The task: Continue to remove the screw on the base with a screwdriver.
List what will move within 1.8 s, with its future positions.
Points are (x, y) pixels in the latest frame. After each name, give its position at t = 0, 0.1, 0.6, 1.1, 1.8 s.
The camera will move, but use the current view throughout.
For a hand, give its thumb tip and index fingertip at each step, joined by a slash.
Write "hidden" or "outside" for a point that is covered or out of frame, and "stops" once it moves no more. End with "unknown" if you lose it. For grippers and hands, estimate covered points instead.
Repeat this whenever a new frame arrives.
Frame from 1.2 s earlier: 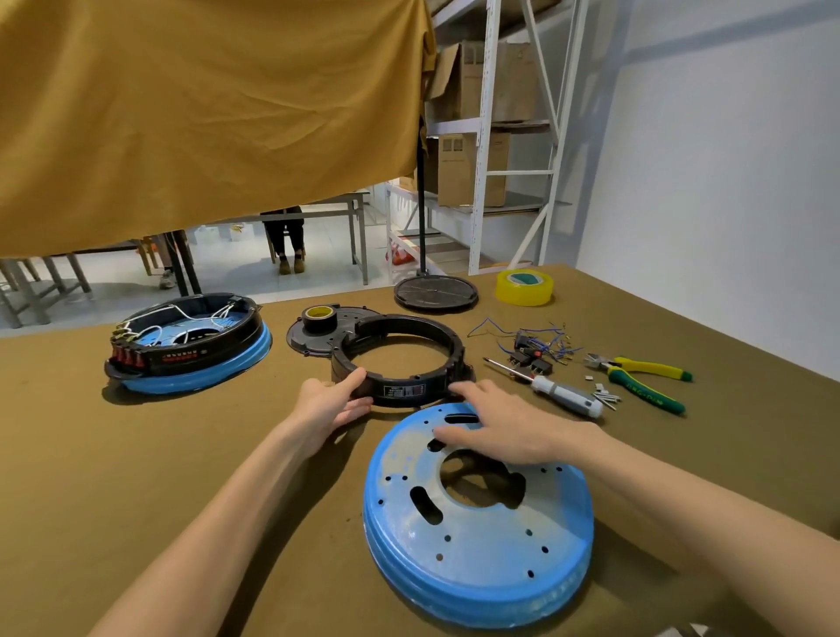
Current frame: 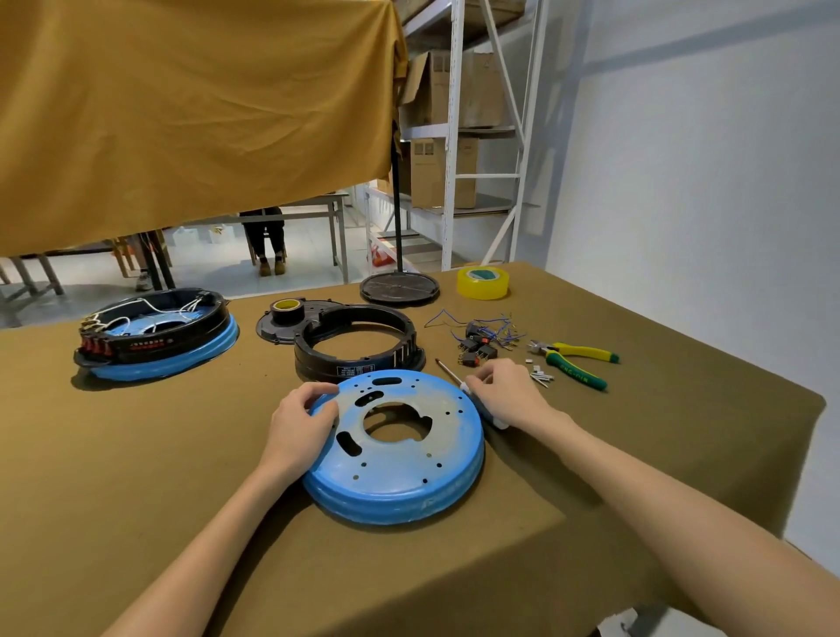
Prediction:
green and yellow pliers: (571, 360) (571, 360) (571, 355) (514, 372) (501, 399)
right hand: (468, 374)/(472, 385) (482, 362)/(484, 372) (568, 369)/(571, 363) (516, 374)/(524, 383) (491, 376)/(503, 383)

